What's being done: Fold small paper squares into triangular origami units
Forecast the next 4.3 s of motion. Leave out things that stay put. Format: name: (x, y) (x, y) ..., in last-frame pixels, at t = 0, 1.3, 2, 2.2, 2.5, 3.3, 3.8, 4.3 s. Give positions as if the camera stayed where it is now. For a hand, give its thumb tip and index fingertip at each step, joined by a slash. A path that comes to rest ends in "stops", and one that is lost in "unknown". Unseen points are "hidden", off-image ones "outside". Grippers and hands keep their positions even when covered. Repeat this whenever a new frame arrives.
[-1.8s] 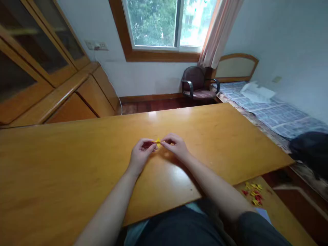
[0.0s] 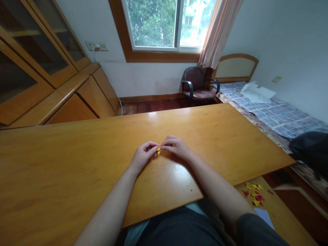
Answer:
small yellow origami piece: (159, 150) (157, 142) stops
left hand: (159, 148)/(159, 148) (156, 143)/(153, 141) (158, 145)/(158, 144) stops

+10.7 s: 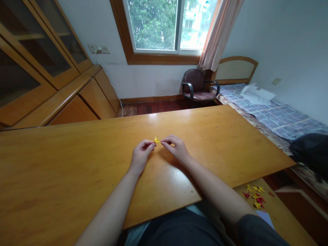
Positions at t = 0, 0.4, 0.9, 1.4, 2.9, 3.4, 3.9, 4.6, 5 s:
left hand: (155, 145)/(154, 144) (155, 144)/(153, 141) (155, 145)/(155, 142) (155, 145)/(156, 143) (156, 145)/(156, 144) (157, 147)/(157, 146) (158, 147)/(158, 148) stops

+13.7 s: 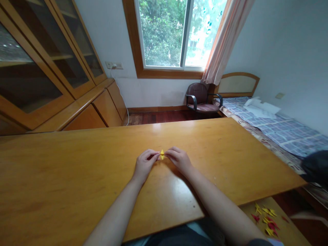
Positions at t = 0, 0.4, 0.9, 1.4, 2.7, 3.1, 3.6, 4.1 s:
small yellow origami piece: (162, 154) (163, 156) (162, 155) (162, 156) (166, 150) (162, 154) (158, 151) (145, 144)
left hand: (159, 155)/(160, 155) (160, 156)/(162, 156) (159, 156)/(160, 156) (160, 156)/(161, 158) (161, 156)/(162, 155) (161, 156)/(161, 156) (156, 153)/(156, 153) (144, 148)/(142, 147)
right hand: (167, 155)/(163, 156) (167, 155)/(164, 156) (166, 153)/(165, 154) (165, 155)/(164, 156) (169, 149)/(168, 149) (165, 154)/(164, 155) (164, 154)/(163, 149) (165, 152)/(164, 152)

